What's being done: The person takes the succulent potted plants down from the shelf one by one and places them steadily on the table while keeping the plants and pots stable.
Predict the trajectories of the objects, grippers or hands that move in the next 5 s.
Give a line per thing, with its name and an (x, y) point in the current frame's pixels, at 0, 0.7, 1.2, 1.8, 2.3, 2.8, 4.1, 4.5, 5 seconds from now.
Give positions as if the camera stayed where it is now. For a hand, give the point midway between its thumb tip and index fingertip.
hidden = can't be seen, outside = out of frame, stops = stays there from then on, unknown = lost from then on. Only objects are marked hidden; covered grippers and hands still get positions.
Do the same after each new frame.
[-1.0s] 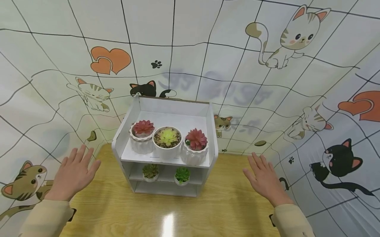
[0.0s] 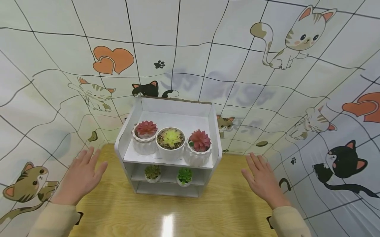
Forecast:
white tiered shelf: (169, 147) (169, 147) (169, 147) (169, 147) (168, 147) (168, 147) (172, 148) (175, 148) (180, 148)
red succulent in white scalloped pot: (145, 136) (145, 136) (145, 136) (145, 136) (145, 136) (145, 136) (148, 136) (152, 137) (157, 137)
left hand: (104, 156) (109, 155) (115, 149) (122, 140) (120, 139) (120, 140) (126, 139) (130, 140) (136, 140)
right hand: (247, 163) (240, 160) (232, 158) (222, 152) (219, 150) (218, 150) (222, 152) (225, 155) (231, 152)

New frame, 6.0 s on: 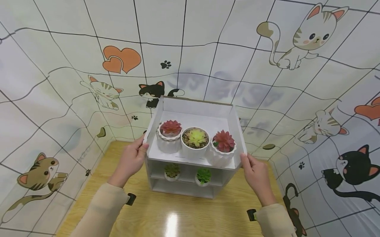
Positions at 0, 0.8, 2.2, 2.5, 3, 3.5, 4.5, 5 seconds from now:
white tiered shelf: (194, 147) (201, 148) stops
red succulent in white scalloped pot: (170, 136) (177, 136) stops
left hand: (150, 138) (158, 138) (162, 138) (162, 137) (163, 135) (176, 130) (179, 129) (179, 130)
right hand: (245, 153) (252, 154) (256, 150) stops

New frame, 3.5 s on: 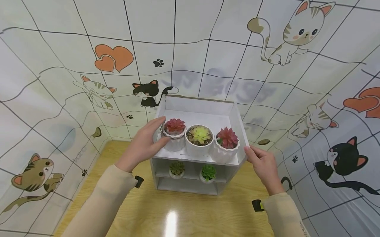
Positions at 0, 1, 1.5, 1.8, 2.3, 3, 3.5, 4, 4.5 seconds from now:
left hand: (169, 128) (173, 127) (173, 128) (173, 128) (174, 132) (175, 135) (174, 139) (175, 142) (174, 143)

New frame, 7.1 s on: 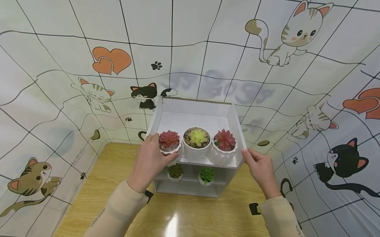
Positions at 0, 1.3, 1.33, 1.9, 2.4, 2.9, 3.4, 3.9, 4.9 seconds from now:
red succulent in white scalloped pot: (169, 144) (168, 147) (168, 147) (167, 150) (166, 153) (163, 159) (161, 164) (159, 171) (154, 184)
left hand: (172, 149) (170, 148) (170, 149) (170, 151) (170, 155) (167, 161) (165, 166) (161, 171) (158, 184)

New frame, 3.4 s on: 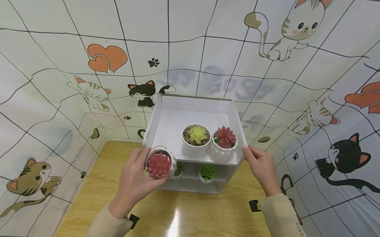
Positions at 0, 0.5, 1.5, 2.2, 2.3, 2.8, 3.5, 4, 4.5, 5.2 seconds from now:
red succulent in white scalloped pot: (160, 163) (158, 170) (153, 183) (151, 188) (150, 189) (147, 192) (143, 194) stops
left hand: (164, 165) (160, 170) (157, 183) (153, 189) (153, 190) (149, 192) (146, 194) stops

